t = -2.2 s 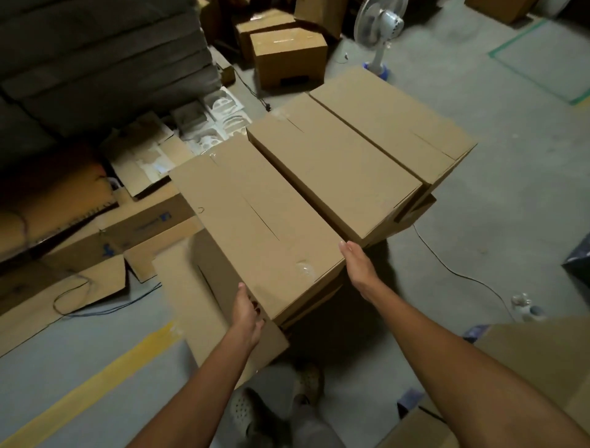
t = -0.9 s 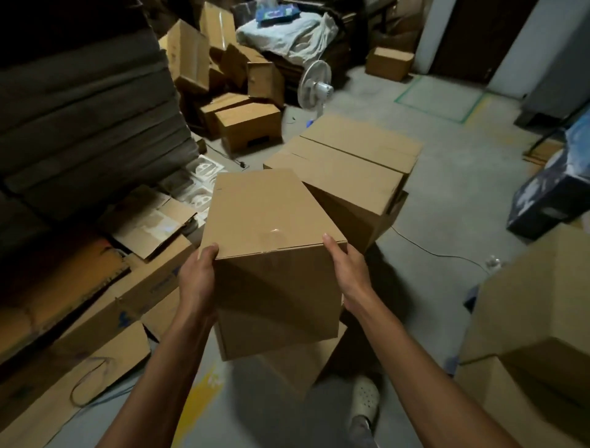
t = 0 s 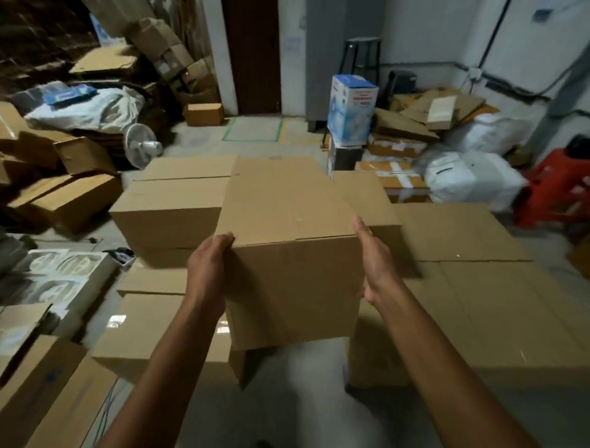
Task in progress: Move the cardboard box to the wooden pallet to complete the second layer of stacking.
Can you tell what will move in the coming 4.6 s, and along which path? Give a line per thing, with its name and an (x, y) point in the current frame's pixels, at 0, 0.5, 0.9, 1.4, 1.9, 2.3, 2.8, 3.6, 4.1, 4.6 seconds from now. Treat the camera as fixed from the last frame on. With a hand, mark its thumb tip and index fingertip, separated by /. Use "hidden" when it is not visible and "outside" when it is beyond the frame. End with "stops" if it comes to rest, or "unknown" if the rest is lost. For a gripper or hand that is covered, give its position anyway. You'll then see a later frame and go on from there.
brown cardboard box: (288, 245) (444, 243) (496, 198) (494, 167) (462, 170) (432, 186) (411, 209) (402, 214) stops
left hand: (229, 232)/(237, 235) (426, 253)/(428, 240) (483, 211)/(487, 196) (490, 181)/(483, 170) (487, 172)/(471, 157) (457, 201)/(436, 177) (428, 224)/(414, 203) (412, 235)/(404, 219) (411, 230)/(403, 218) (419, 228)/(405, 216)
right hand: (354, 209)/(348, 226) outside/(589, 282) outside (576, 178)/(578, 179) (538, 167)/(535, 170) (486, 188)/(489, 191) (457, 214)/(456, 214) (447, 222)/(451, 221) (438, 225)/(443, 214) (445, 223)/(448, 216)

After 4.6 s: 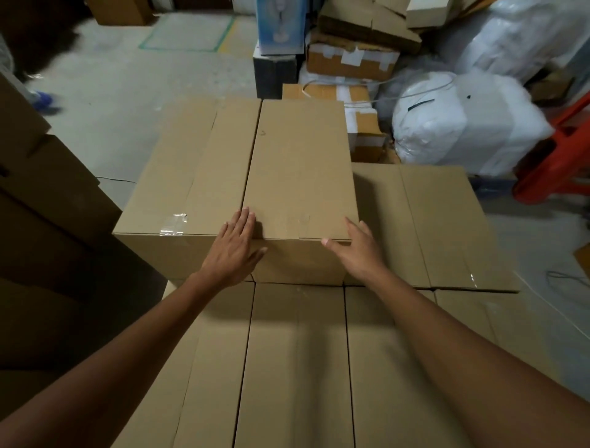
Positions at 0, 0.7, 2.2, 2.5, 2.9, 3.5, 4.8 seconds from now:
brown cardboard box: (300, 187) (257, 174) stops

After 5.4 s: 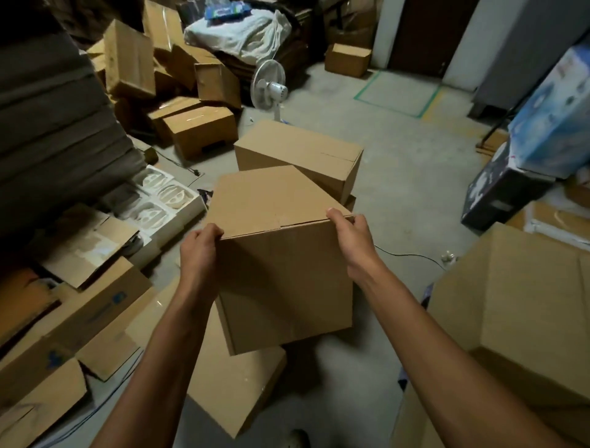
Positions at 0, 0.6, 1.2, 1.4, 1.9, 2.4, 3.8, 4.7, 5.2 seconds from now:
brown cardboard box: (281, 254) (431, 379) outside hidden hidden outside outside outside outside
left hand: (223, 225)/(221, 234) (414, 437)/(425, 431) unknown
right hand: (331, 207)/(340, 217) outside unknown

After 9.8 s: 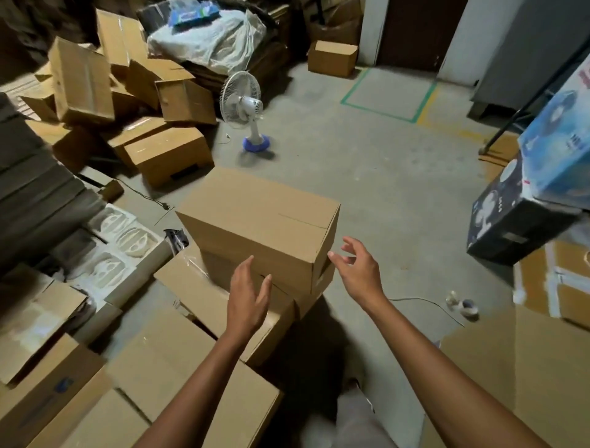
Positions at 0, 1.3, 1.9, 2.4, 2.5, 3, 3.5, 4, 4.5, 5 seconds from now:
brown cardboard box: (261, 226) (261, 232) (250, 282) (279, 356) (286, 404) outside hidden hidden hidden hidden
left hand: (269, 275)/(251, 257) (254, 235)/(240, 248) (162, 264)/(177, 272) outside/(152, 447) outside unknown
right hand: (331, 250)/(343, 236) (311, 212)/(320, 221) (281, 251)/(294, 259) outside/(360, 438) outside unknown

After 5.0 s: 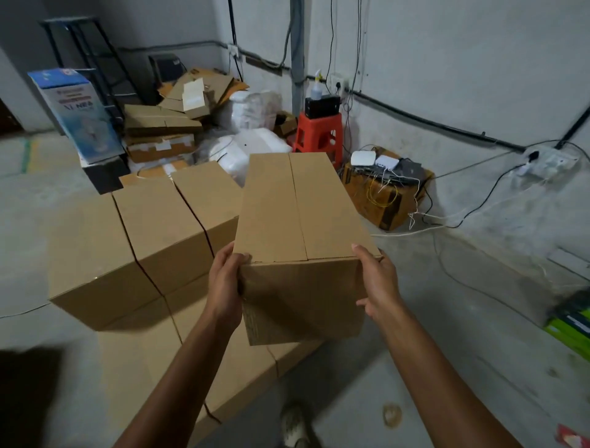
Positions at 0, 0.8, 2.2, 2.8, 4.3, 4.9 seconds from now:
brown cardboard box: (302, 245) (302, 177) (262, 189) (262, 190) (267, 198) (267, 198)
left hand: (245, 255)/(244, 243) (290, 164)/(279, 166) (274, 211)/(259, 193) (277, 204)/(257, 201) (300, 152)/(279, 151) (290, 228)/(261, 231)
right hand: (355, 242)/(369, 246) (337, 152)/(338, 155) (295, 190)/(295, 186) (294, 192)/(294, 184) (316, 149)/(315, 142) (313, 200)/(295, 192)

